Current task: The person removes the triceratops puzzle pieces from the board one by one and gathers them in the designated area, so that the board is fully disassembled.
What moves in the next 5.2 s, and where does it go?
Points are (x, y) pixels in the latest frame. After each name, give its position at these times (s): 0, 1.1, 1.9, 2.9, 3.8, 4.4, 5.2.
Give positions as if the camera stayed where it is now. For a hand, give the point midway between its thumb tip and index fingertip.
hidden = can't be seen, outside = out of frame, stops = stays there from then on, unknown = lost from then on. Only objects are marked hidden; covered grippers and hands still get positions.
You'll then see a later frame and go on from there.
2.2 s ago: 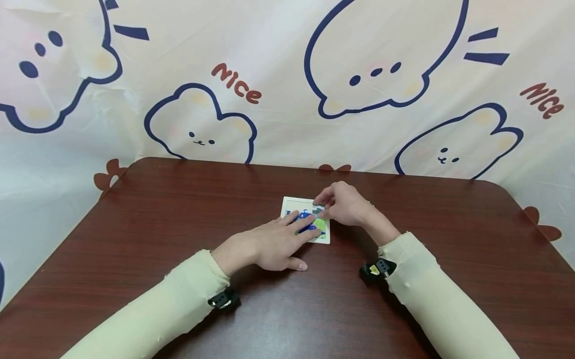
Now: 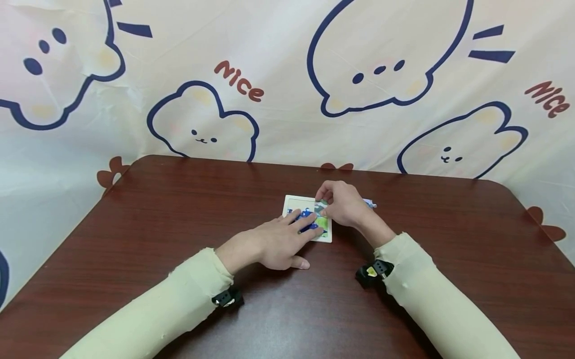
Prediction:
gray-green corner puzzle piece: (321, 207) (320, 206) (334, 196) (374, 196) (387, 208) stops
right hand: (315, 206) (315, 206) (328, 196) (368, 197) (383, 207) (374, 192) (300, 206)

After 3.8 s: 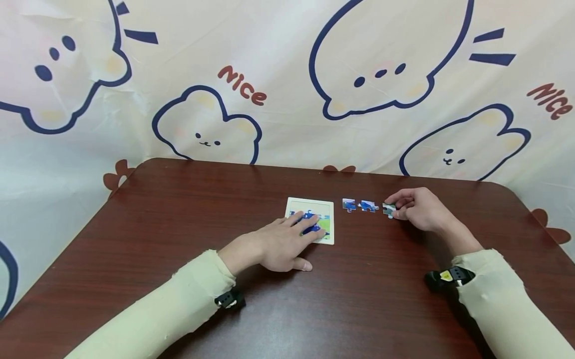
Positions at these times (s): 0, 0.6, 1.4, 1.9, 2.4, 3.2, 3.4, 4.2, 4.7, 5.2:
right hand: (385, 209) (376, 194) (302, 208) (292, 218) (291, 219) (291, 217) (291, 218) (291, 219) (292, 217) (293, 214)

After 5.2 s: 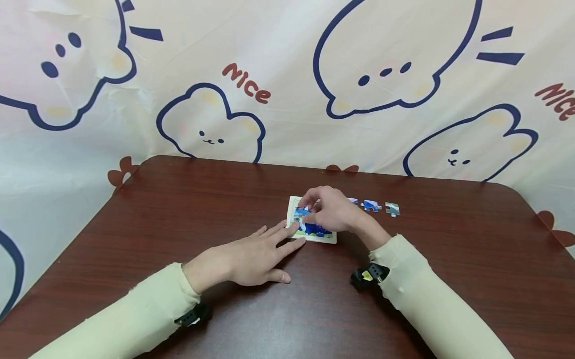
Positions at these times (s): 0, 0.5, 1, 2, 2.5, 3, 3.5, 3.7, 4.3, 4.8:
light blue puzzle piece: (302, 212) (305, 210) (311, 208) (352, 198) (360, 202) (359, 216) (355, 222) (355, 222) (354, 224) hidden
right hand: (296, 213) (298, 210) (304, 208) (345, 198) (354, 201) (352, 217) (349, 223) (348, 223) (341, 214) (315, 211)

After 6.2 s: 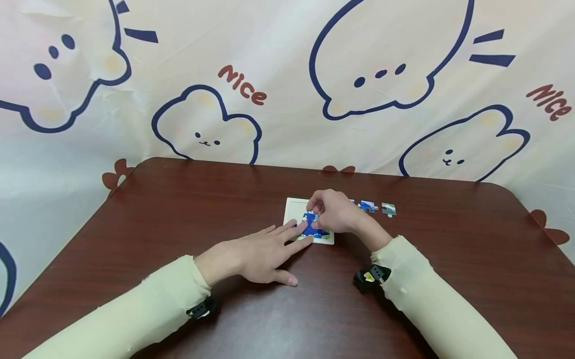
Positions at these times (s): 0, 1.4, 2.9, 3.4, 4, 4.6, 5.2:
dark blue puzzle piece: (310, 218) (311, 216) (311, 215) (311, 214) (312, 213) (320, 211) (340, 209)
right hand: (305, 218) (306, 216) (305, 216) (306, 214) (307, 213) (315, 210) (335, 207)

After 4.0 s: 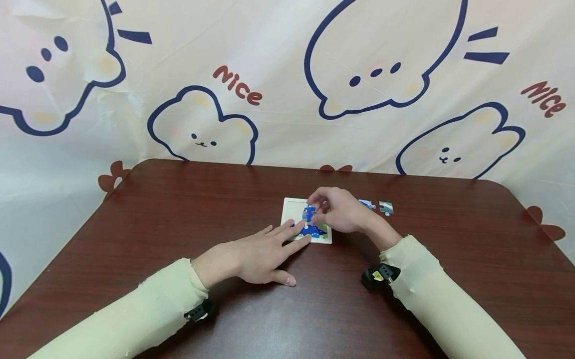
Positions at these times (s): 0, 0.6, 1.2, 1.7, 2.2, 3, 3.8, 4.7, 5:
dark blue puzzle piece: (309, 212) (317, 211) (337, 208) (353, 210) (364, 216) (368, 223) hidden hidden hidden
right hand: (304, 212) (312, 210) (333, 206) (349, 210) (361, 215) (365, 222) (328, 212) (313, 221) (314, 222)

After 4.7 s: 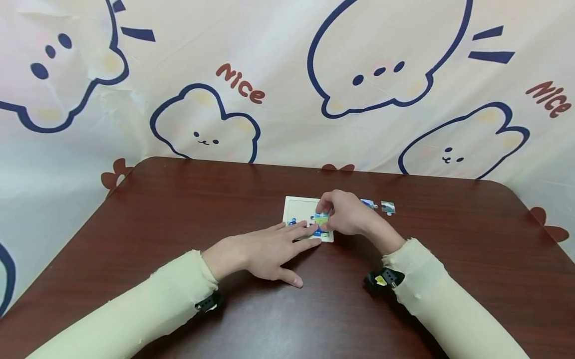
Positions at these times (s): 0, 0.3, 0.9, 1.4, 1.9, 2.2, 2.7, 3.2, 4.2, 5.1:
green and sky-blue puzzle piece: (322, 219) (321, 219) (321, 219) (322, 218) (322, 217) (322, 217) (322, 216) (325, 213) (349, 208) (381, 216)
right hand: (315, 221) (316, 221) (316, 220) (316, 218) (315, 217) (315, 217) (315, 218) (319, 213) (341, 208) (374, 216)

